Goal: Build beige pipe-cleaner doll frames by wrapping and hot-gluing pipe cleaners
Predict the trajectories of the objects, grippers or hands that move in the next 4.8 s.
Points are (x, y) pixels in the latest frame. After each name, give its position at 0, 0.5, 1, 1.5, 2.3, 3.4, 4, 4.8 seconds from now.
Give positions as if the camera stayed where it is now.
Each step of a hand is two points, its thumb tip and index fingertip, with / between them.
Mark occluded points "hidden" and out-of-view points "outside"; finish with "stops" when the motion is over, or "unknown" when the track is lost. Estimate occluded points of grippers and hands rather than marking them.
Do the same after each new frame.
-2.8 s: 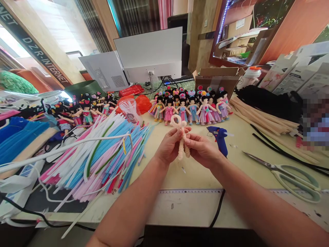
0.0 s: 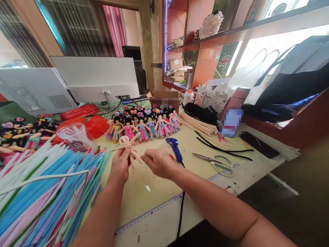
beige pipe-cleaner doll frame: (129, 148) (133, 152) (131, 151) (130, 154) (135, 153) (124, 152) (125, 152) hidden
single beige pipe cleaner: hidden hidden hidden hidden hidden (180, 183) (149, 194) (149, 194)
left hand: (135, 145)/(131, 149) (140, 148)/(136, 152) (136, 148)/(134, 151) (135, 149)/(132, 153) (139, 149)/(137, 153) (126, 146)/(126, 151) (127, 147)/(128, 152) unknown
right hand: (140, 158)/(148, 165) (185, 170)/(195, 179) (216, 143)/(220, 152) (197, 127)/(195, 128) (194, 126)/(194, 126) (156, 149)/(162, 146) (171, 171)/(179, 174) (170, 145)/(171, 145)

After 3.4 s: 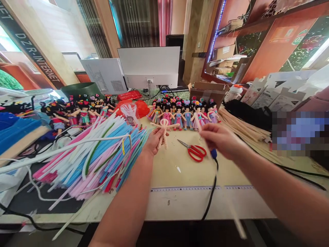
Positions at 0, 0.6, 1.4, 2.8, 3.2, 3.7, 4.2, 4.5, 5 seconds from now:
beige pipe-cleaner doll frame: (164, 131) (165, 131) hidden (169, 131) stops
blue hot glue gun: (213, 152) (213, 152) (214, 134) (196, 132) (193, 134) stops
single beige pipe cleaner: (218, 172) (180, 171) stops
right hand: (197, 134)/(202, 134) (205, 160)/(212, 166) (205, 137)/(206, 138) (186, 137)/(192, 141) (185, 139)/(190, 141) (184, 141)/(194, 145) stops

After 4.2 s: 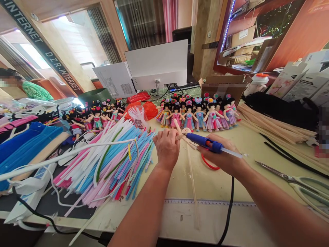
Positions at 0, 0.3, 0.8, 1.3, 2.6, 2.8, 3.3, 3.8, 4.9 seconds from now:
left hand: (176, 137)/(178, 136) (177, 136)/(178, 136) (176, 137)/(178, 136) (176, 137)/(178, 136) (175, 137)/(177, 136) (176, 137)/(177, 136) (175, 138)/(175, 136) (178, 139)/(176, 137) (183, 140)/(178, 138)
right hand: (198, 147)/(210, 152) (197, 147)/(210, 152) (196, 146)/(211, 152) (197, 147)/(211, 152) (196, 147)/(210, 152) (196, 146)/(205, 151) (200, 144)/(197, 142) (199, 145)/(197, 143) (197, 145)/(200, 146)

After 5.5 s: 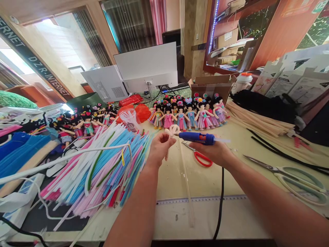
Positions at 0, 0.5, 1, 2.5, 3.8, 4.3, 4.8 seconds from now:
beige pipe-cleaner doll frame: (172, 136) (173, 135) (170, 135) (174, 135) (176, 137) (178, 139) (178, 139)
blue hot glue gun: (199, 138) (202, 135) (224, 143) (225, 145) (217, 133) (207, 140) (205, 141)
left hand: (177, 139)/(171, 140) (178, 137)/(172, 139) (180, 137)/(171, 136) (184, 137)/(174, 137) (179, 140)/(177, 140) (180, 142)/(177, 142) (181, 142)/(178, 142)
right hand: (187, 144)/(190, 145) (190, 140)/(191, 142) (222, 148)/(225, 146) (269, 137)/(268, 132) (203, 141)/(208, 142) (196, 145)/(210, 149) (194, 145)/(210, 149)

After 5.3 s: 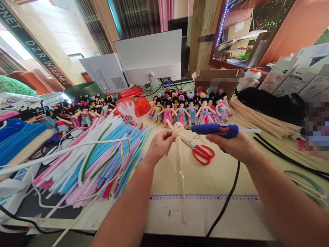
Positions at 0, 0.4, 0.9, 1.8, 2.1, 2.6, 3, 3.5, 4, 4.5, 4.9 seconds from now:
beige pipe-cleaner doll frame: (175, 134) (178, 134) (177, 135) (178, 135) (177, 135) (171, 132) (166, 130) (164, 131) (165, 130) (172, 133) (174, 134)
blue hot glue gun: (218, 130) (211, 134) (209, 137) (209, 136) (209, 136) (228, 124) (232, 135) stops
single beige pipe cleaner: (182, 178) (182, 178) (182, 178) (182, 178) (182, 178) (182, 178) (182, 178) (182, 178) (206, 160) (195, 135) (191, 141)
left hand: (178, 135)/(177, 138) (181, 136)/(180, 139) (182, 136)/(180, 139) (182, 136)/(180, 139) (181, 135)/(181, 138) (176, 132)/(174, 134) (171, 131)/(168, 132) (169, 131)/(166, 132) (170, 132)/(165, 132) (174, 138)/(166, 137) (177, 140)/(167, 139)
right hand: (203, 136)/(207, 139) (198, 140)/(200, 139) (196, 143)/(200, 142) (196, 142)/(197, 139) (196, 142)/(196, 139) (218, 129)/(222, 134) (221, 135)/(231, 139) (185, 148)/(187, 152) (198, 137)/(199, 136) (194, 136)/(198, 139) (188, 140)/(192, 143)

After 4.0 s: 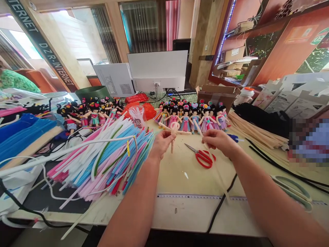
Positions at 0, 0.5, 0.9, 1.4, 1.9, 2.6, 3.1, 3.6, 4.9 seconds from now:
beige pipe-cleaner doll frame: (174, 133) (179, 137) (181, 137) (183, 137) (183, 138) (183, 138) (184, 139) (183, 139) (192, 146)
single beige pipe cleaner: (212, 159) (203, 137) (200, 142) (198, 144) (197, 147) (197, 145) (197, 146) (196, 145) (207, 155)
left hand: (178, 135)/(173, 135) (180, 141)/(174, 140) (184, 143)/(175, 141) (184, 140)/(179, 137) (187, 140)/(180, 139) (186, 136)/(183, 138) (185, 136)/(182, 138) (185, 137)/(182, 139) (195, 143)/(191, 145)
right hand: (203, 141)/(203, 141) (201, 139)/(203, 143) (196, 142)/(198, 146) (195, 144)/(199, 148) (195, 147)/(189, 143) (196, 145)/(189, 143) (196, 147)/(189, 144) (197, 145)/(192, 147) (192, 145)/(198, 150)

